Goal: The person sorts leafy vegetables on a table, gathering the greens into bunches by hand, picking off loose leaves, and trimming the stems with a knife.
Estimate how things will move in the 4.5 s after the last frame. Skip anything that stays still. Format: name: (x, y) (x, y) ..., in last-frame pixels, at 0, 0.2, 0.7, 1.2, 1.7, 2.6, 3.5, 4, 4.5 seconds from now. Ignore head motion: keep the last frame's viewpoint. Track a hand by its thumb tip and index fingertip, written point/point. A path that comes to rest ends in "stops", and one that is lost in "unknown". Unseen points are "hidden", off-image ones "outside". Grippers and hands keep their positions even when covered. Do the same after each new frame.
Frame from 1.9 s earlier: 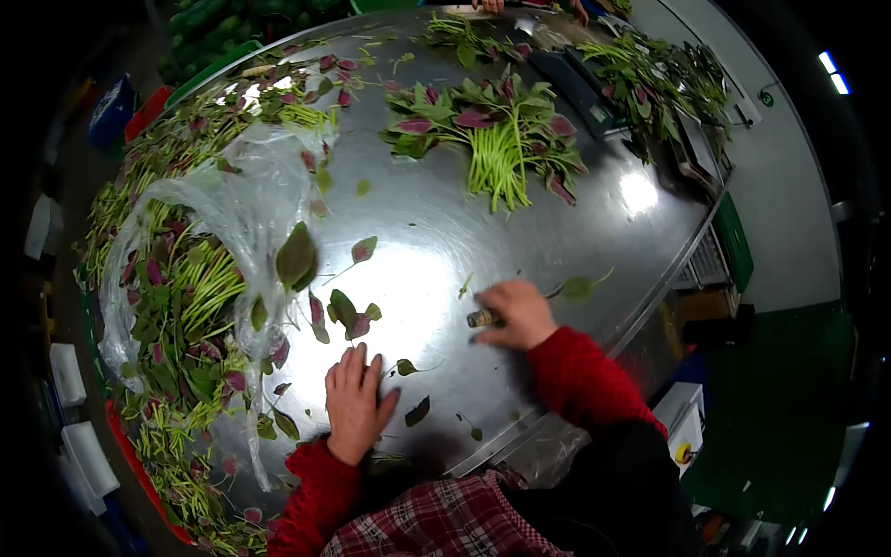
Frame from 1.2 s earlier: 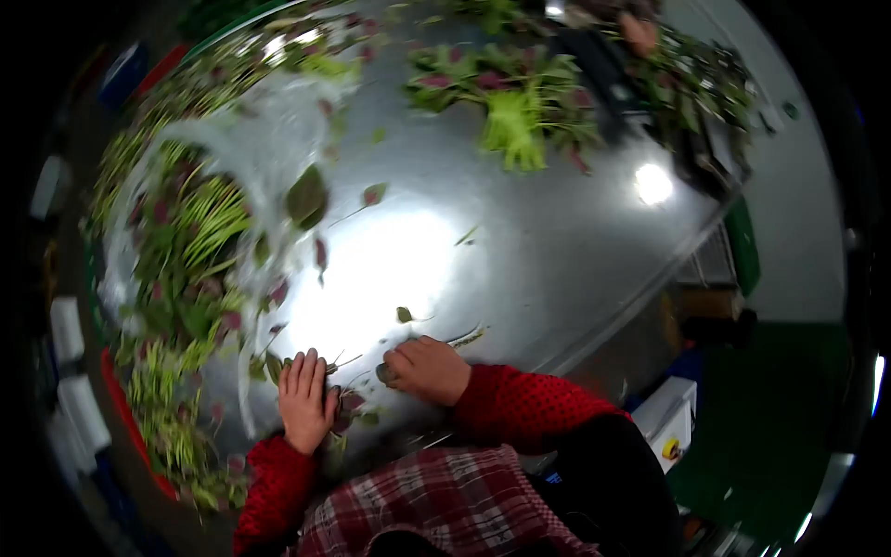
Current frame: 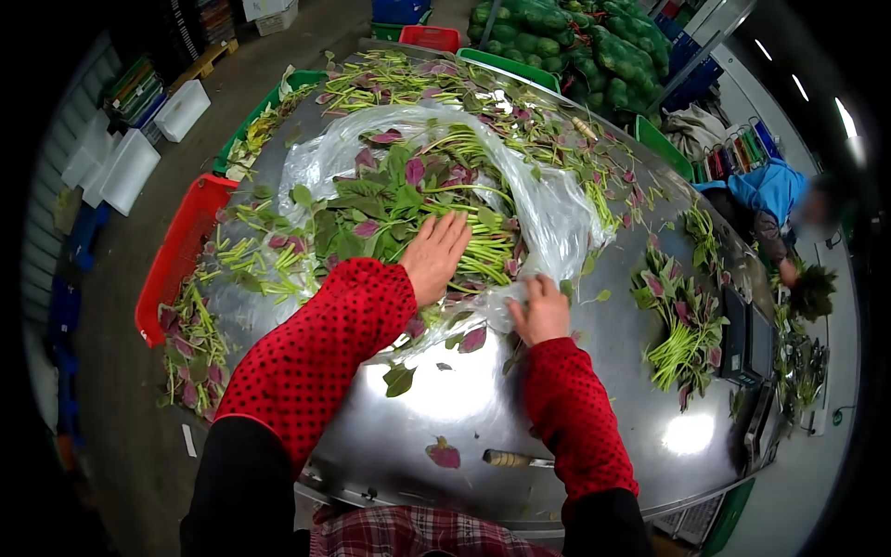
clear plastic bag: (466, 223) (475, 223) (473, 235) (430, 222) stops
large bunch of amaranth greens: (411, 230) (438, 226) (435, 223) (311, 346) (339, 365) (325, 434) (398, 460) (395, 472) (409, 383)
small bunch of purple-green amaranth: (452, 156) (452, 156) (452, 156) (452, 156) (452, 156) (452, 156) (452, 156) (452, 156) (432, 181)
left hand: (442, 273)/(467, 224) (456, 244)/(479, 204) (413, 225)/(424, 198) (330, 297)/(332, 280) (346, 329)/(351, 317) (323, 399)/(312, 363) (400, 455)/(379, 408) (421, 489)/(412, 430) (397, 354)/(403, 337)
right hand: (508, 305)/(523, 285) (532, 303)/(546, 286) (537, 303)/(548, 290) (466, 282)/(492, 286) (438, 278)/(458, 281) (417, 386)/(394, 405) (383, 430)/(384, 384) (372, 486)/(361, 401) (475, 198)/(471, 179)

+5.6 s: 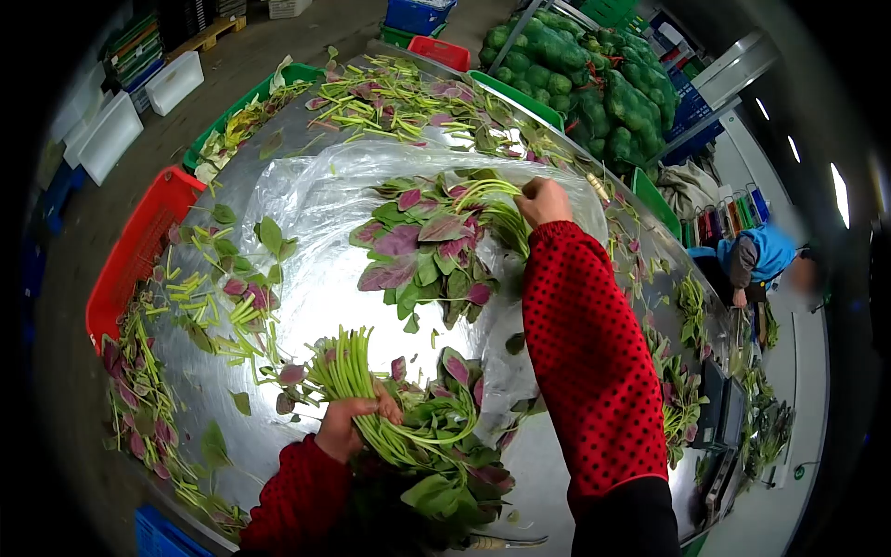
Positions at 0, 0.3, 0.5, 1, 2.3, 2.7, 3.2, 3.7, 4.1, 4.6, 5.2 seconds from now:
small bunch of purple-green amaranth: (445, 237) (435, 239) (433, 239) (421, 244) (445, 242) (441, 240) (442, 243) (445, 241) (447, 241) (446, 239) (492, 177)
right hand: (524, 195)/(527, 191) (503, 200)/(487, 178) (504, 202)/(497, 194) (382, 390)/(387, 371) (522, 231)/(531, 220) (520, 205)/(526, 205) (538, 216)/(538, 211) (519, 256)/(532, 242) (522, 254)/(525, 242) (519, 252)/(527, 244) (607, 185)/(611, 170)

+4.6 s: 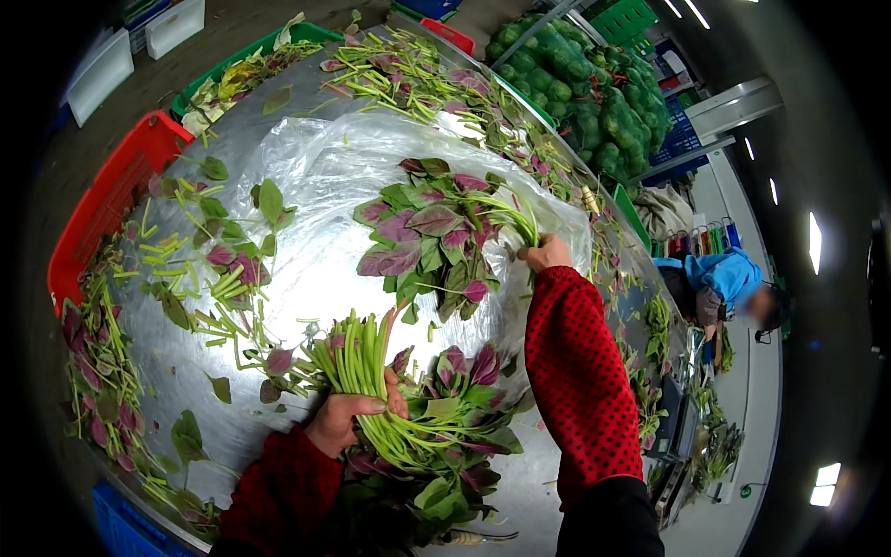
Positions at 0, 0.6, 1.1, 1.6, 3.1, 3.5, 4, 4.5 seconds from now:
clear plastic bag: (406, 245) (406, 245) (406, 245) (406, 245) (396, 295) (394, 223) (431, 267) (431, 267)
large bunch of amaranth greens: (401, 436) (404, 453) hidden outside hidden outside (79, 240) outside
small bunch of purple-green amaranth: (445, 230) (530, 181) outside outside hidden hidden hidden hidden
right hand: (519, 254)/(525, 247) (639, 213)/(645, 200) (635, 556)/outside outside (381, 513)/(374, 494) (480, 283)/(482, 257) (532, 535)/(540, 517) (506, 555)/(519, 541)

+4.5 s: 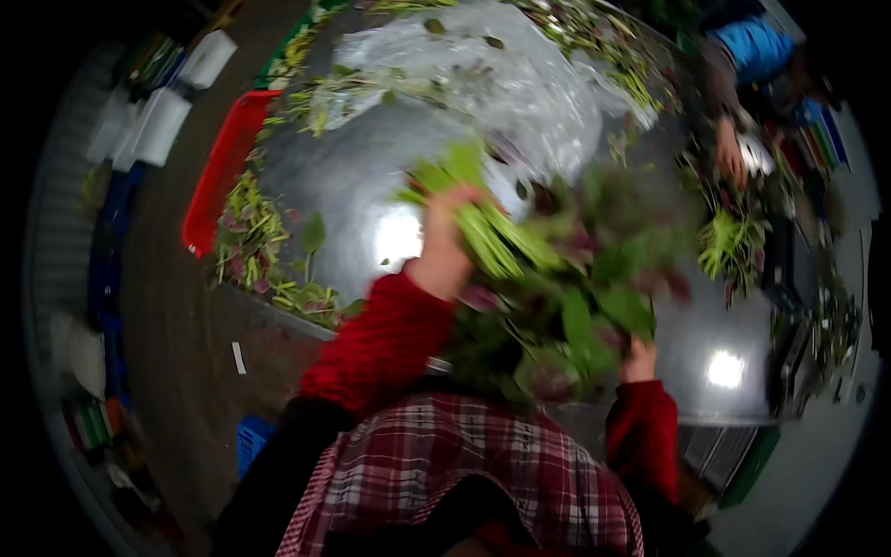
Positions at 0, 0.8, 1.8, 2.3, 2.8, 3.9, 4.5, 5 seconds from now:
curved knife with wooden handle: (562, 314) (527, 325) (594, 306) (490, 269) (459, 260) (482, 305) (471, 211) (415, 273)
large bunch of amaranth greens: (543, 272) (224, 217) (333, 202) (328, 211) (328, 211) (335, 217) (349, 228) (373, 272)
left hand: (462, 190)/(469, 189) (172, 185)/(179, 182) (395, 234)/(399, 205) (404, 235)/(401, 222) (405, 239)/(401, 233) (404, 249)/(403, 239) (394, 214)/(386, 202) (373, 235)/(379, 197)
right hand: (605, 340)/(616, 319) (490, 336)/(491, 303) (586, 354)/(597, 340) (478, 300)/(495, 286) (454, 277)/(469, 269) (483, 323)/(497, 317) (451, 247)/(469, 240) (418, 281)/(433, 265)

